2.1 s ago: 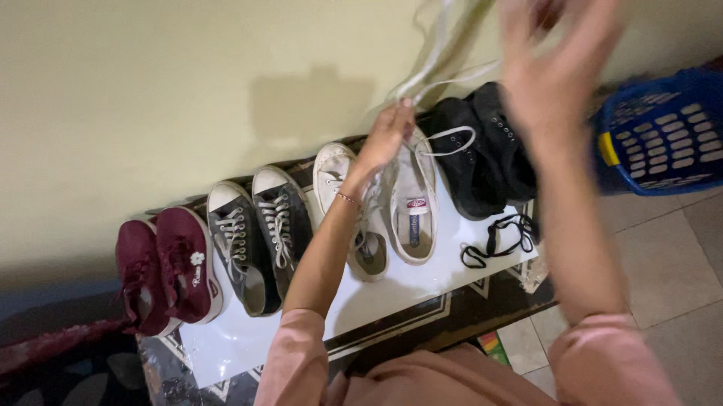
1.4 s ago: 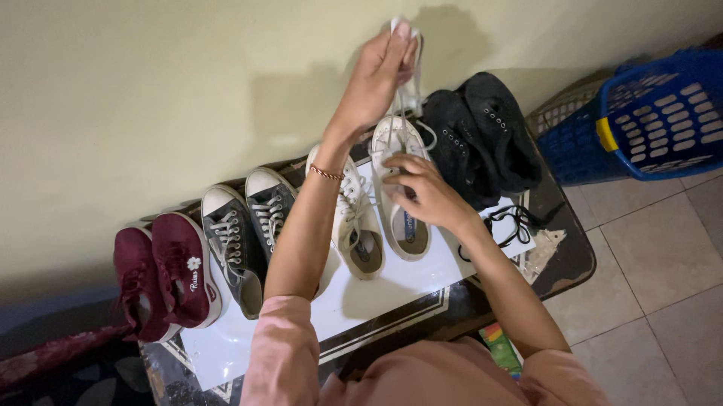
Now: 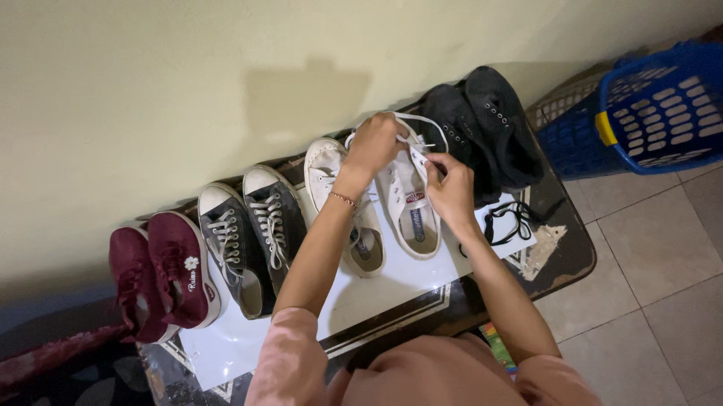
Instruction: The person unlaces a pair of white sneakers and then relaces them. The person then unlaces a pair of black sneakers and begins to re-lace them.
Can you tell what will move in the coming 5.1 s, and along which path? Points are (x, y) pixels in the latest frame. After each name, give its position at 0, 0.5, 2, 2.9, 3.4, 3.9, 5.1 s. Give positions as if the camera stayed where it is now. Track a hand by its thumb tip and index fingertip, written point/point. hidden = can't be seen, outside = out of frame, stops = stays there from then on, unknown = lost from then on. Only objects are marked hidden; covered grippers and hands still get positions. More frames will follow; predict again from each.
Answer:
white shoelace: (416, 126) (414, 129) (400, 74) (475, 50) (518, 63) (416, 194) (434, 211)
left hand: (403, 150)/(403, 137) (385, 157)/(392, 143) (407, 9)/(409, 14) (333, 124)/(343, 155) (359, 129)/(352, 160) (313, 145)/(347, 145) (443, 228)/(457, 235)
right hand: (428, 164)/(427, 158) (429, 160)/(429, 155) (446, 130)/(446, 123) (588, 7)/(581, 38) (638, 32)/(630, 55) (477, 221)/(472, 210) (443, 190)/(435, 178)

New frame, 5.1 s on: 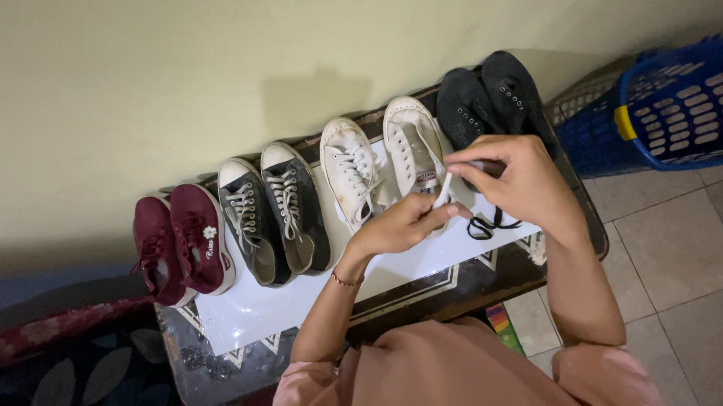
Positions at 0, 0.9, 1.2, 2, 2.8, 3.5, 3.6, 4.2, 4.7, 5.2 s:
white shoelace: (445, 189) (430, 207) (444, 190) (430, 192) (443, 194) (447, 243) (446, 242) (459, 234) stops
left hand: (453, 207)/(467, 217) (408, 170)/(435, 174) (445, 206)/(466, 214) (439, 194)/(453, 201) (432, 190)/(470, 173) (437, 226)/(437, 213) (436, 224)/(436, 215) (434, 226)/(448, 208) (452, 280)/(455, 271) (367, 231)/(356, 231)
right hand: (456, 167)/(449, 156) (446, 218)/(435, 194) (465, 174)/(459, 158) (457, 208)/(450, 190) (449, 222)/(451, 199) (457, 262)/(457, 250) (455, 260)/(456, 247) (460, 247)/(467, 232) (480, 243)/(484, 239) (395, 213)/(392, 200)

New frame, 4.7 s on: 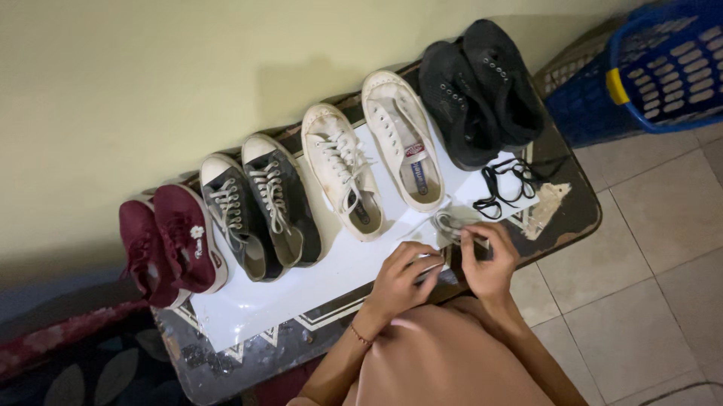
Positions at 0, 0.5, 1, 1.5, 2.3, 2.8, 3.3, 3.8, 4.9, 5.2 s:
white shoelace: (343, 161) (343, 161) (336, 167) (332, 172) (335, 175) (340, 178) (330, 174) (322, 173) (331, 173) (333, 172)
left hand: (438, 269)/(440, 260) (349, 222)/(337, 223) (359, 211)/(343, 212) (306, 205)/(299, 201) (326, 200)/(312, 179) (341, 195)/(328, 190) (253, 196)/(238, 215) (242, 191)/(224, 197) (331, 194)/(325, 177) (334, 186)/(323, 178)
right hand: (466, 230)/(470, 225) (376, 202)/(372, 189) (353, 179)/(355, 175) (389, 156)/(389, 152) (357, 184)/(359, 171) (355, 179)/(357, 171) (434, 116)/(437, 113) (405, 135)/(411, 122) (351, 187)/(342, 169) (345, 177)/(350, 171)

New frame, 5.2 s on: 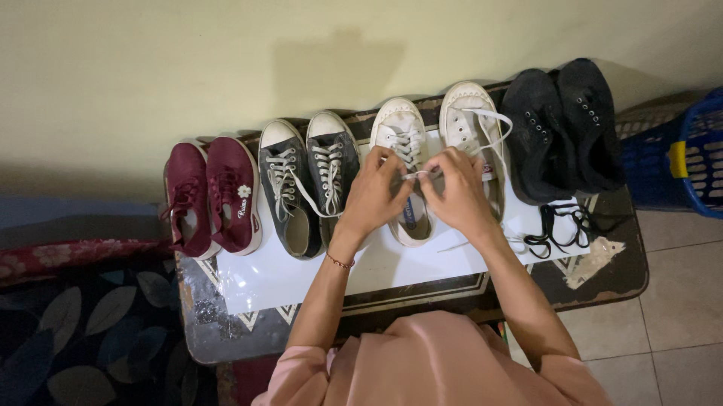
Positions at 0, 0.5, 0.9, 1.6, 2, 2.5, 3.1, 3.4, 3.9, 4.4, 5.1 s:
white canvas sneaker: (403, 170) (403, 170) (403, 170) (403, 170) (403, 170) (403, 170) (403, 170) (403, 170) (403, 170) (403, 170) (418, 177)
left hand: (410, 183)/(401, 172) (410, 197)/(399, 188) (418, 198)/(407, 191) (392, 181)/(392, 180) (392, 187)/(382, 185) (369, 177)/(363, 179) (332, 171)/(323, 170) (405, 189)/(403, 163) (414, 214)/(409, 173) (422, 198)/(412, 191) (363, 187)/(357, 183)
right hand: (422, 177)/(429, 171) (425, 168)/(439, 178) (436, 186)/(447, 184) (448, 183)/(445, 171) (451, 180)/(445, 171) (462, 171)/(462, 168) (507, 148)/(513, 149) (440, 174)/(439, 153) (451, 168)/(457, 166) (473, 174)/(485, 162) (450, 192)/(455, 190)

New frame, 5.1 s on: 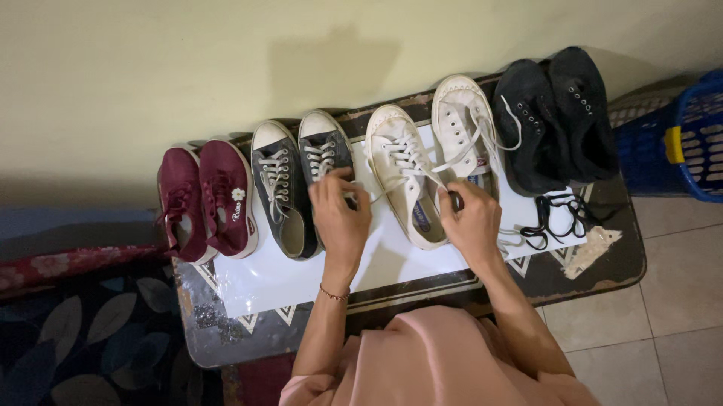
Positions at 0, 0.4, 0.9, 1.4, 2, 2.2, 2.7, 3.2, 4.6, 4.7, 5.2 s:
left hand: (355, 188)/(349, 184) (387, 180)/(389, 170) (422, 180)/(415, 172) (375, 171)/(371, 167) (400, 180)/(396, 175) (371, 179)/(363, 176) (412, 180)/(406, 168) (384, 177)/(380, 175) (395, 206)/(391, 209) stops
right hand: (443, 190)/(447, 188) (436, 188)/(442, 182) (433, 184)/(439, 188) (433, 183)/(439, 186) (432, 183)/(437, 186) (432, 183)/(437, 186) (433, 184)/(437, 185) (432, 183)/(437, 184) (413, 177)/(417, 173) (425, 170)/(429, 170) (420, 189)/(416, 166)

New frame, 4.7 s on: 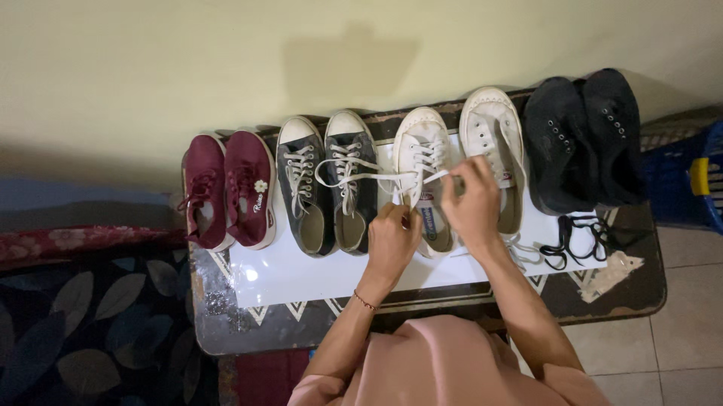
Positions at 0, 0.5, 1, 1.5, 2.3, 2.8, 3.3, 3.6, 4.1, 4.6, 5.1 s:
white shoelace: (425, 169) (424, 168) (423, 170) (427, 171) (424, 165) (429, 164) (427, 161) (428, 160) (432, 158) (427, 158) (433, 155)
left hand: (415, 209)/(410, 216) (413, 209)/(407, 214) (412, 207)/(406, 213) (413, 207)/(406, 214) (412, 204)/(404, 213) (417, 200)/(406, 202) (409, 188)/(404, 178) (413, 187)/(421, 170) (435, 177)/(433, 175) (388, 164)/(381, 162) (442, 175)/(436, 173)
right hand: (447, 176)/(451, 176) (442, 194)/(439, 171) (467, 176)/(474, 181) (526, 174)/(530, 178) (444, 186)/(451, 192) (511, 167)/(534, 171) (464, 182)/(469, 187) (461, 183)/(467, 193) stops

